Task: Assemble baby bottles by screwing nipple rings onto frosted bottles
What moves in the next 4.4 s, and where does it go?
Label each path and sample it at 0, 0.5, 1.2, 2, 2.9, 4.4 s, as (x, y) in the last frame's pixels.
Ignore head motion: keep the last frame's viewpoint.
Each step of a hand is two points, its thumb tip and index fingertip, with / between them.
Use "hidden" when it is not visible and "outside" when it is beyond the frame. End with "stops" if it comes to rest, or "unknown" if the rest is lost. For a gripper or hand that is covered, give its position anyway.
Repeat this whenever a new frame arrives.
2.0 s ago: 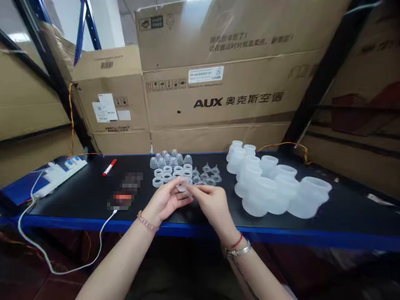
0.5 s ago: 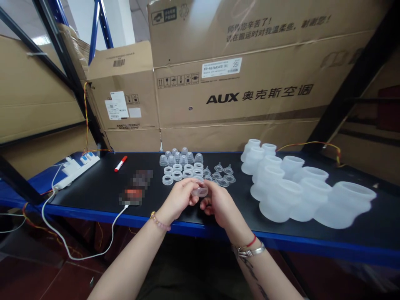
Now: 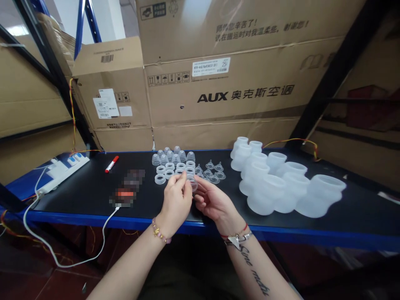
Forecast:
left hand: (191, 182)/(191, 172) (195, 188)/(194, 175) (197, 186)/(197, 170) (193, 182)/(190, 181) (187, 179)/(186, 181) (190, 180)/(190, 184)

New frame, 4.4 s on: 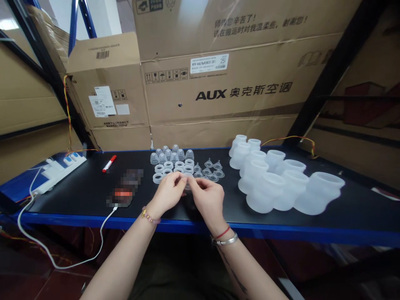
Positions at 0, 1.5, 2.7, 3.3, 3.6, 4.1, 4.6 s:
left hand: (189, 179)/(188, 182) (186, 182)/(185, 174) (183, 177)/(184, 179) (186, 181)/(187, 178) (186, 181)/(186, 180) (185, 181)/(186, 183) (187, 185)/(189, 178)

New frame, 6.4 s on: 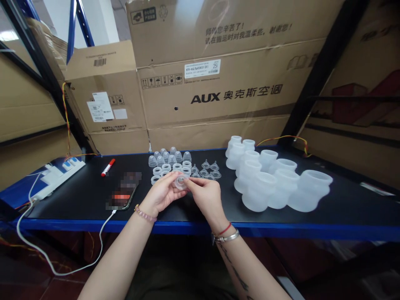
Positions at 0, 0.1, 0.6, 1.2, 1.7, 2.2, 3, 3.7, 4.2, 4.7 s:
clear nipple with screw ring: (181, 182) (181, 182) (179, 180) (172, 169) (279, 169) (254, 180) (189, 177) (192, 175) (190, 171) (188, 171)
frosted baby bottle: (259, 193) (259, 193) (259, 193) (259, 193) (279, 192) (250, 193) (193, 190) (194, 187) (191, 184) (188, 185)
left hand: (180, 173)/(182, 175) (180, 173)/(182, 175) (174, 172)/(179, 172) (170, 162)/(179, 164) (295, 179)/(289, 160) (264, 191)/(260, 169) (201, 183)/(192, 177) (199, 182)/(198, 167) (198, 178)/(195, 166) (195, 175)/(194, 161)
right hand: (184, 179)/(183, 179) (185, 179)/(183, 181) (185, 178)/(187, 182) (226, 189)/(222, 195) (259, 190)/(302, 187) (240, 190)/(250, 184) (186, 187)/(186, 184) (187, 183)/(188, 177) (179, 187)/(184, 185) (178, 185)/(183, 189)

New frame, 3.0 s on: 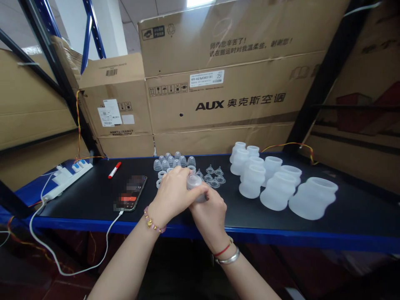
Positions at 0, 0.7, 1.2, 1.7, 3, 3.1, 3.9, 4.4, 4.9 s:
left hand: (206, 187)/(197, 181) (205, 186)/(203, 172) (203, 182)/(200, 170) (200, 179)/(199, 166) (194, 171)/(193, 158) (193, 170)/(196, 160) (200, 180)/(184, 155) (200, 178)/(186, 156) (201, 179)/(189, 158)
right hand: (192, 191)/(191, 188) (192, 187)/(194, 182) (185, 191)/(189, 189) stops

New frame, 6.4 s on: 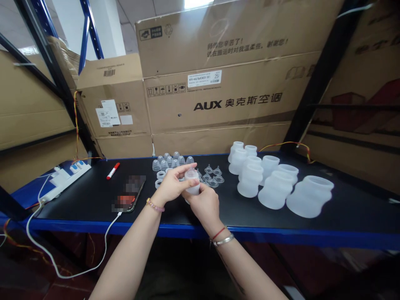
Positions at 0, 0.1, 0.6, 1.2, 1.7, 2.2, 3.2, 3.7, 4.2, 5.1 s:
clear dome cap: (156, 165) (156, 165) (156, 165) (156, 165) (156, 165) (154, 162) (196, 170) (194, 172) (194, 171) (184, 170)
left hand: (199, 182)/(197, 164) (198, 182)/(196, 161) (199, 181)/(197, 165) (200, 181)/(199, 169) (161, 156)/(160, 148) (158, 160)/(155, 155) (197, 179)/(198, 160) (196, 181)/(198, 165) (201, 185)/(190, 156) (181, 160)/(185, 163)

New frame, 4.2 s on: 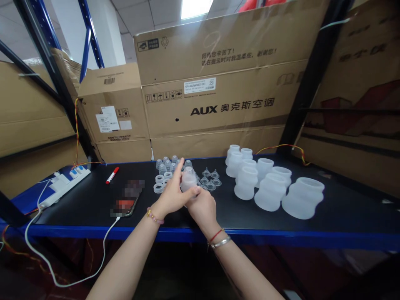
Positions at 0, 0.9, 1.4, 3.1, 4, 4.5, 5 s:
clear nipple with screw ring: (188, 181) (182, 181) (184, 181) (182, 181) (148, 151) (133, 156) (132, 156)
frosted baby bottle: (190, 194) (189, 196) (191, 196) (188, 197) (153, 162) (136, 166) (134, 164)
clear dome cap: (188, 175) (180, 174) (181, 174) (179, 172) (146, 146) (132, 152) (132, 152)
left hand: (197, 189)/(187, 161) (178, 164)/(183, 167) (179, 166)/(185, 169) (179, 167)/(182, 164) (153, 154)/(143, 148) (140, 159)/(130, 153) (154, 158)/(143, 148)
right hand: (185, 194)/(187, 197) (181, 197)/(181, 197) (186, 198)/(186, 198) (184, 198)/(180, 198) (195, 201)/(200, 206) (202, 204)/(205, 209) (200, 206)/(203, 210)

